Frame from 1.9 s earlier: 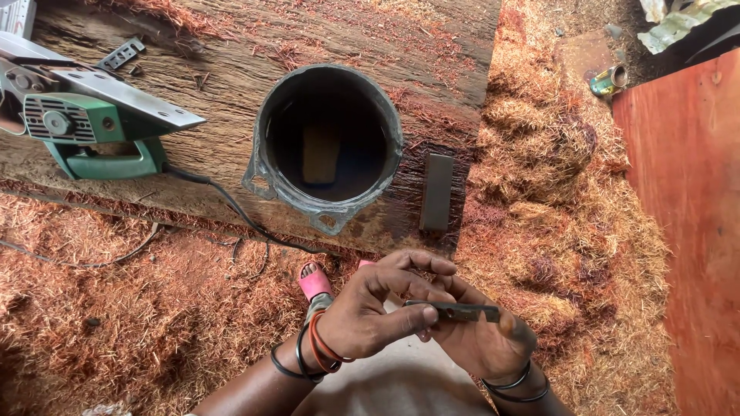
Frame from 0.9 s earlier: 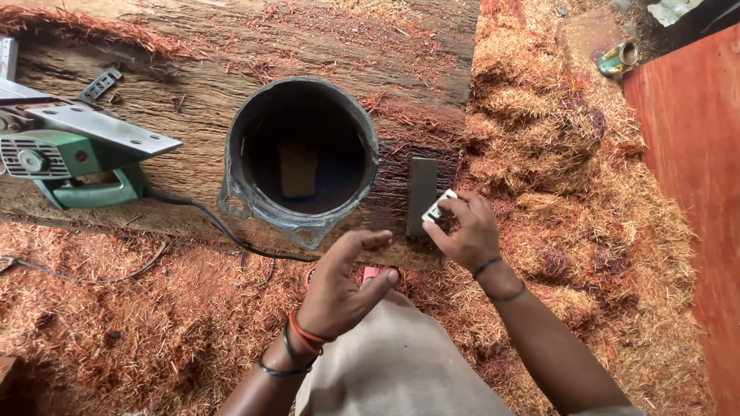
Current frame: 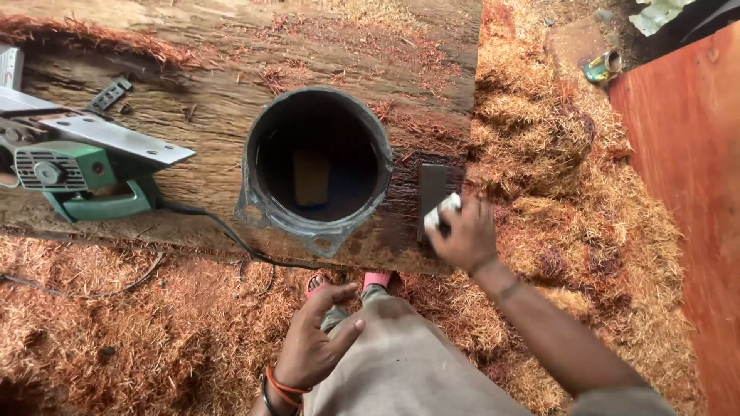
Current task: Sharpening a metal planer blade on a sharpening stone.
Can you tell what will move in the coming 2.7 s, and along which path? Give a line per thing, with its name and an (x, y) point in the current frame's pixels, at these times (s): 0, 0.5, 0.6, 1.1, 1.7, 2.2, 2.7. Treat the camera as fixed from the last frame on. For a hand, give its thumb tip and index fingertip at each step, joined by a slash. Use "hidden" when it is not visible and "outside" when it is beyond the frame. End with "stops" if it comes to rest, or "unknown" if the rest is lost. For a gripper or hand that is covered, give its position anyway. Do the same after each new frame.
slotted metal planer blade: (442, 211) (441, 220) (440, 188) (444, 229) (435, 226) (433, 233) (427, 181)
left hand: (360, 323)/(354, 287) (359, 314)/(350, 279) (363, 312)/(355, 277) (392, 317)/(384, 282) (400, 318)/(390, 280) (370, 238)/(365, 205) (343, 156)/(333, 149)
right hand: (430, 225)/(445, 211) (424, 239)/(435, 224) (427, 202)/(444, 191) (445, 199)/(454, 231) (436, 216)/(446, 235) (439, 245)/(435, 216) (432, 189)/(425, 173)

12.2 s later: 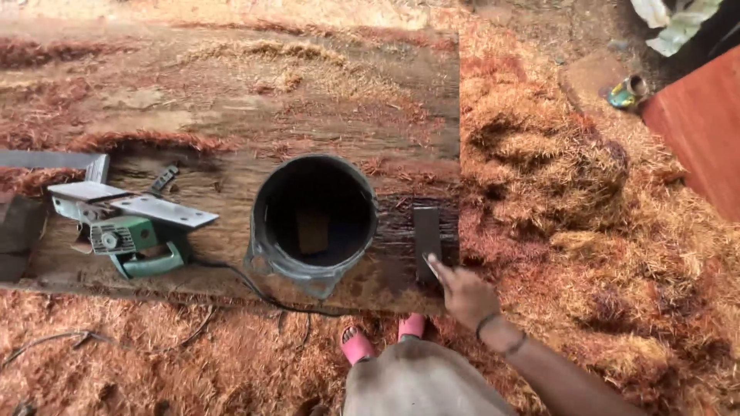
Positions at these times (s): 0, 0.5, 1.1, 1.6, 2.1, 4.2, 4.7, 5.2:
slotted metal planer blade: (432, 267) (423, 233) (435, 269) (429, 220) (432, 221) (429, 223) (434, 254) (437, 256)
right hand: (440, 265)/(427, 244) (432, 248)/(421, 227) (442, 269)/(430, 247) (433, 237)/(426, 215) (439, 243)/(429, 221) (438, 234)/(430, 213) (439, 268)/(430, 246) (444, 261)/(433, 242)

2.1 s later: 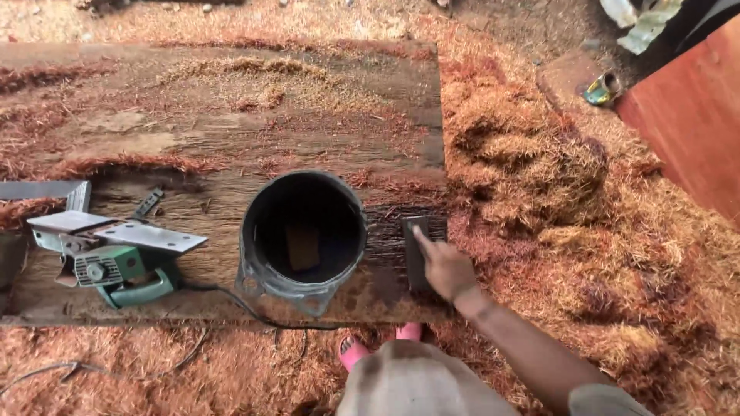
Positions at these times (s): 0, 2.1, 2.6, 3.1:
slotted metal planer blade: (420, 239) (417, 241) (424, 273) (428, 274)
right hand: (429, 261)/(417, 239) (427, 251)/(417, 231) (431, 286)/(420, 264) (435, 279)/(423, 260)

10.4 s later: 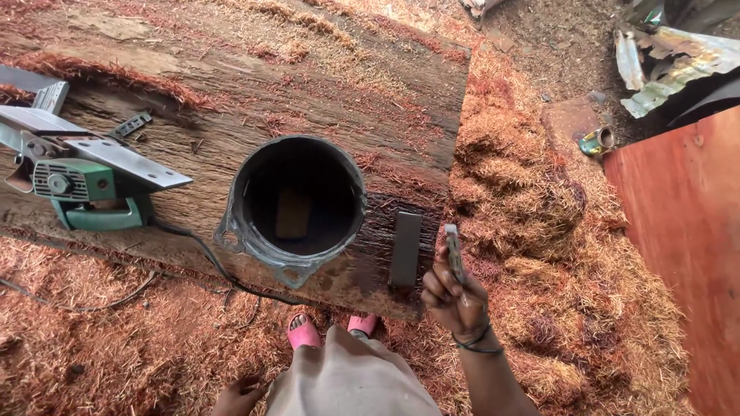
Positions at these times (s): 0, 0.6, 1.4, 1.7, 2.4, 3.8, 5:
slotted metal planer blade: (454, 254) (409, 248) (402, 253) (402, 253) (404, 278) (403, 260) (408, 278)
left hand: (266, 387)/(261, 375) (265, 388)/(259, 377) (268, 394)/(262, 385) (261, 388)/(258, 379) (248, 383)/(247, 375) (258, 366)/(257, 361) (257, 366)/(255, 361)
right hand: (461, 267)/(442, 251) (415, 256)/(418, 257) (396, 265)/(414, 242) (395, 265)/(413, 241) (395, 282)/(417, 265) (394, 265)/(418, 248) (397, 273)/(422, 257)

